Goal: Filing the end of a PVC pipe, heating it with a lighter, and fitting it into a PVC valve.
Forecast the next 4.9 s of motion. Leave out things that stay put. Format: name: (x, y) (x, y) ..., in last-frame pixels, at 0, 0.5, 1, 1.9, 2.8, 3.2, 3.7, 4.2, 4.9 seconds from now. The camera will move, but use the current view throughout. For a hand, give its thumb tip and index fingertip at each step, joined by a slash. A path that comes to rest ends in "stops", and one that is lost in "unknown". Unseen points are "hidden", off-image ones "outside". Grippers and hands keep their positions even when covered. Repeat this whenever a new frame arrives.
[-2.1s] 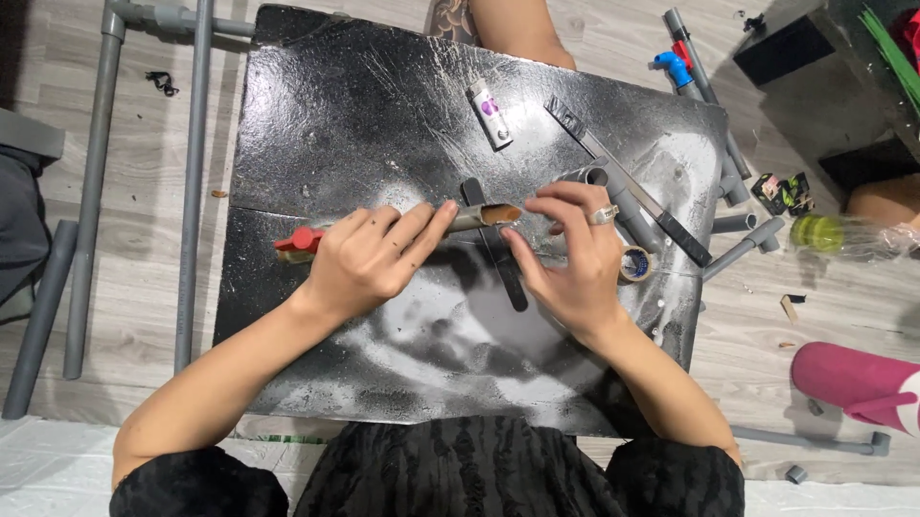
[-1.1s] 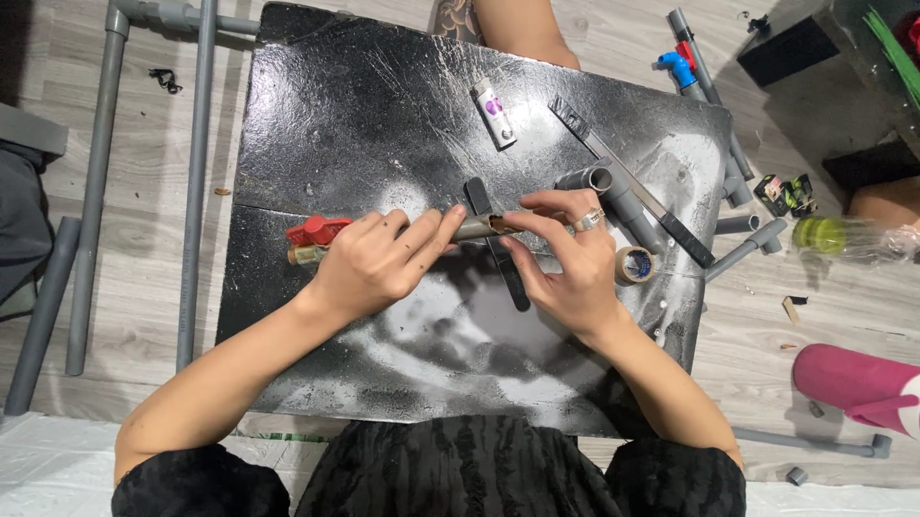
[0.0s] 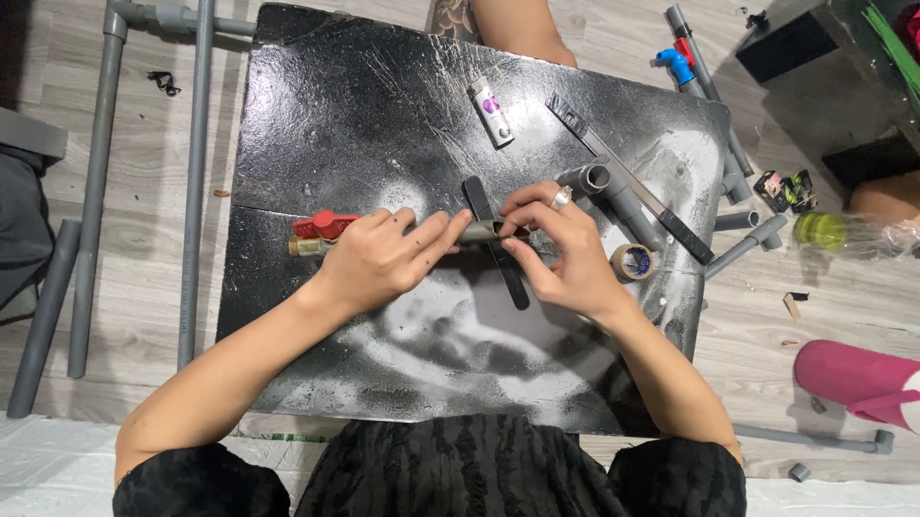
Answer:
grey PVC pipe with red-handled valve: (405, 237) (393, 213) (385, 204) (382, 202) (388, 199) (396, 194) (400, 192) stops
hacksaw blade with black taped ends: (628, 180) (628, 180) (628, 180) (734, 163) (480, 167) (493, 171) (501, 182) (510, 186) (511, 188)
left hand: (454, 235)/(460, 211) (432, 206)/(438, 173) (394, 205)/(420, 157) (404, 195)/(403, 162) (410, 190)/(409, 164) (414, 190)/(397, 176) (420, 187)/(399, 180) (419, 187)/(398, 180) (421, 186)/(402, 174)
right hand: (502, 232)/(503, 232) (610, 234)/(608, 240) (731, 239)/(722, 236) (731, 261)/(745, 245) (555, 249)/(563, 261) (560, 250)/(571, 259) (568, 254)/(578, 260) (576, 256)/(584, 264) (571, 262)/(576, 275)

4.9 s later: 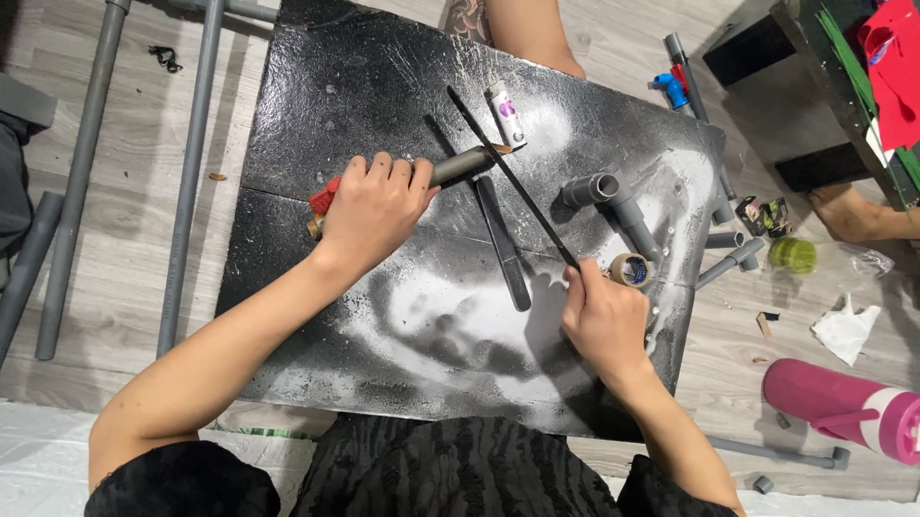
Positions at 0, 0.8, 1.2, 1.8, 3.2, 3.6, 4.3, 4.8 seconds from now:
hacksaw blade with black taped ends: (520, 188) (515, 182) (512, 176) (500, 161) (500, 158) (505, 168) (548, 153) (513, 179)
right hand: (572, 265)/(576, 279) (573, 257)/(580, 270) (572, 255)/(575, 269) (560, 241)/(564, 247) (554, 232)/(557, 237) (572, 263)/(574, 270) (595, 247)/(601, 267) (577, 253)/(588, 274)

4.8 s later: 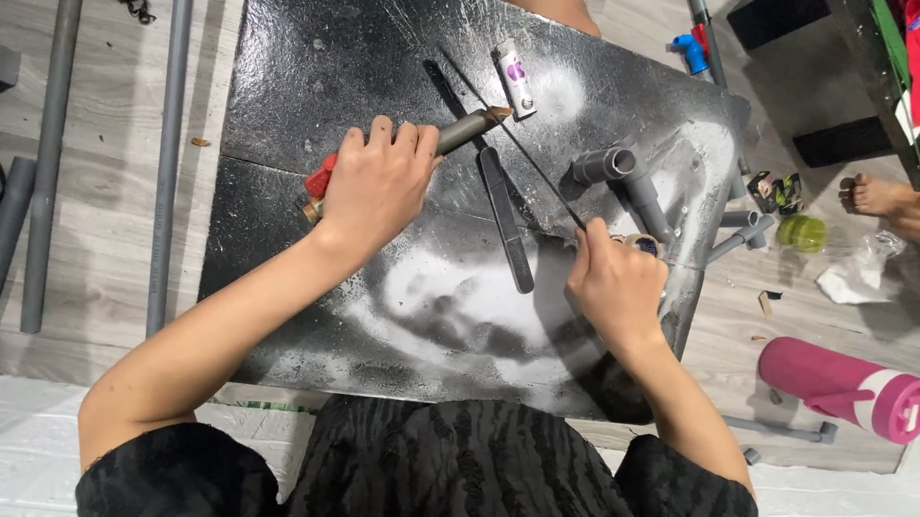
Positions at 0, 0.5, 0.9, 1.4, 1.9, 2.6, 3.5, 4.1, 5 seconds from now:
hacksaw blade with black taped ends: (519, 148) (528, 153) (526, 158) (531, 165) (540, 168) (542, 172) (481, 108) (483, 92) (521, 164)
right hand: (583, 229)/(592, 251) (587, 234)/(599, 258) (590, 237)/(600, 260) (592, 246)/(602, 264) (600, 247)/(610, 267) (605, 252)/(612, 274) (539, 185)/(545, 192) (536, 179)/(540, 197) (580, 240)/(588, 264)

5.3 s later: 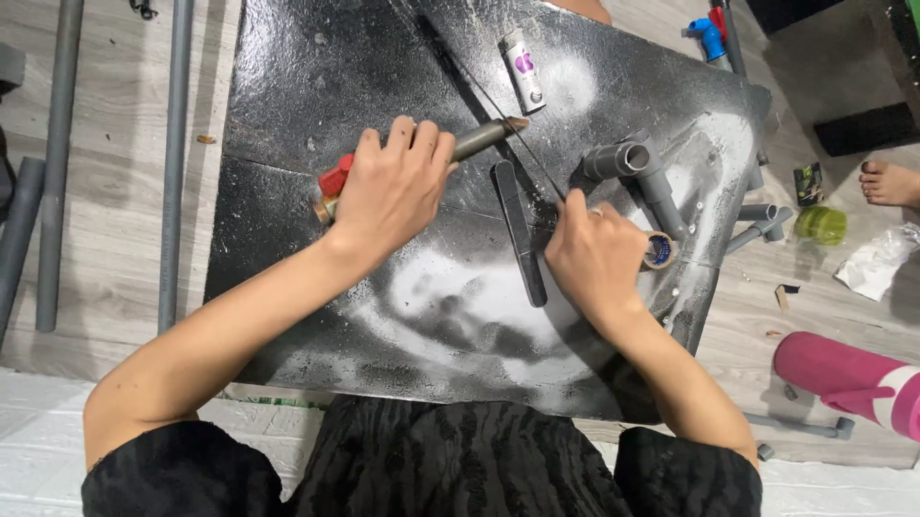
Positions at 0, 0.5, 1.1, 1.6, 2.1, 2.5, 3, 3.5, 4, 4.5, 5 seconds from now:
grey PVC pipe with red-handled valve: (421, 164) (440, 181) (411, 161) (404, 147) (421, 154) (398, 146) (420, 163) (422, 166) (431, 172) (452, 204) (447, 191)
hacksaw blade with black taped ends: (509, 126) (505, 123) (530, 134) (516, 144) (513, 120) (554, 126) (548, 104) (516, 106) (517, 104) (531, 105) (532, 103)
left hand: (446, 156)/(424, 147) (456, 169)/(437, 157) (439, 156)/(428, 123) (431, 131)/(407, 116) (449, 146)/(428, 130) (424, 131)/(414, 120) (446, 174)/(441, 143) (453, 172)/(451, 141) (459, 182)/(461, 148) (476, 211)/(482, 174) (469, 198)/(477, 156)
right hand: (569, 203)/(572, 222) (568, 201)/(575, 212) (577, 223)/(582, 231) (576, 225)/(581, 235) (566, 218)/(567, 223) (566, 210)/(570, 217) (582, 208)/(563, 221) (557, 217)/(542, 232) (553, 222)/(542, 231) (553, 215)/(542, 231) (551, 215)/(533, 235)

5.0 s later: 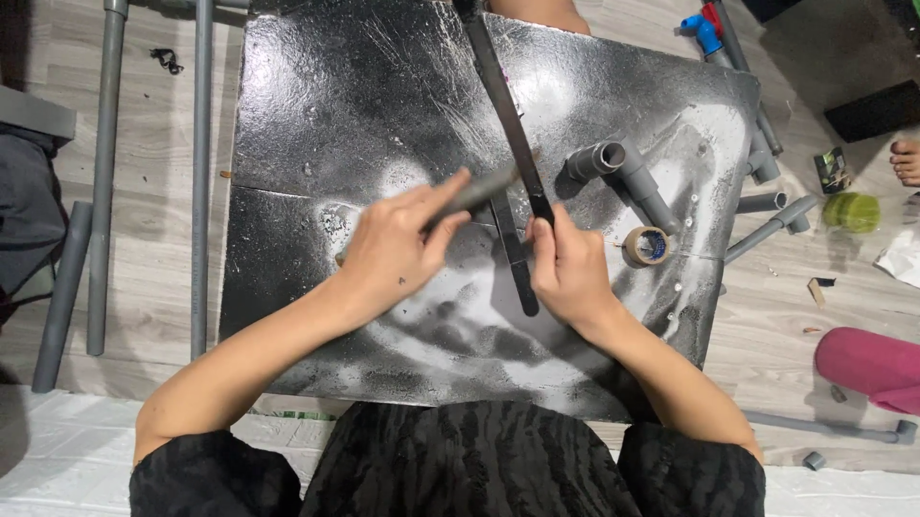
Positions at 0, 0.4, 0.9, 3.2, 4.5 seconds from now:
grey PVC pipe with red-handled valve: (438, 205) (425, 183) (428, 191) (416, 221) (411, 215)
hacksaw blade with black taped ends: (509, 118) (525, 118) (461, 143) (468, 135) (468, 135)
left hand: (460, 211)/(465, 171) (445, 188)/(442, 147) (446, 196)/(446, 162) (438, 218)/(451, 155) (422, 187)/(444, 188)
right hand: (540, 221)/(525, 242) (562, 214)/(535, 221) (546, 220)/(532, 221) (802, 463)/(814, 455) (536, 284)/(540, 254)

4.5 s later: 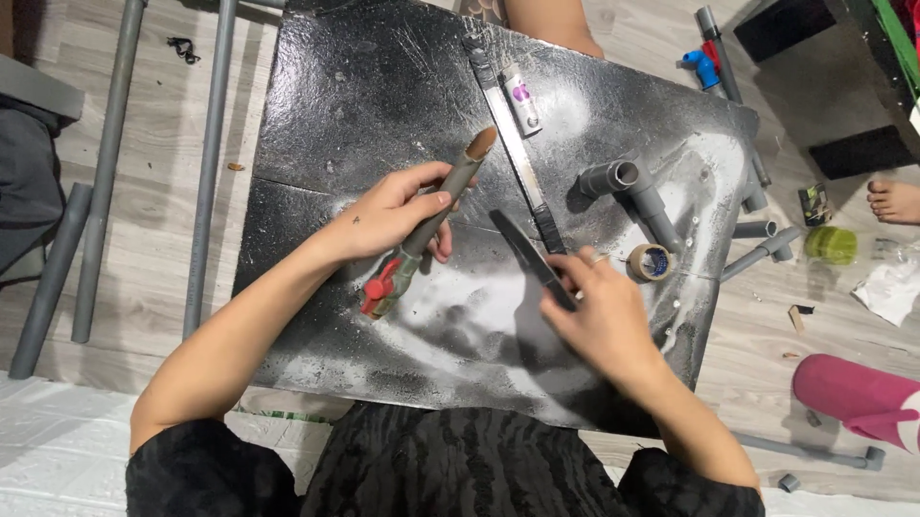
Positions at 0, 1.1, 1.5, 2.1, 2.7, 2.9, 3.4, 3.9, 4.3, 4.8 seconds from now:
grey PVC pipe with red-handled valve: (430, 221) (446, 272) (439, 270) (441, 274) (429, 249) (429, 249) (439, 258) (436, 271) (441, 277) (426, 267)
black nail file: (535, 260) (497, 191) (501, 202) (508, 198) (538, 197) (568, 190) (534, 193) (499, 210) (486, 206) (500, 214)
left hand: (443, 194)/(464, 196) (480, 223)/(491, 205) (473, 218)/(479, 202) (481, 230)/(488, 221) (451, 201)/(457, 188) (453, 200)/(475, 215) (459, 200)/(471, 202) (459, 212)/(482, 216) (465, 224)/(491, 220) (446, 207)/(473, 203)
right hand: (546, 296)/(552, 266) (524, 223)/(526, 229) (529, 234)/(536, 250) (534, 230)/(534, 258) (550, 228)/(551, 257) (579, 222)/(564, 257) (546, 218)/(565, 175) (537, 251)/(507, 222) (521, 232)/(493, 214) (526, 232)/(515, 228)

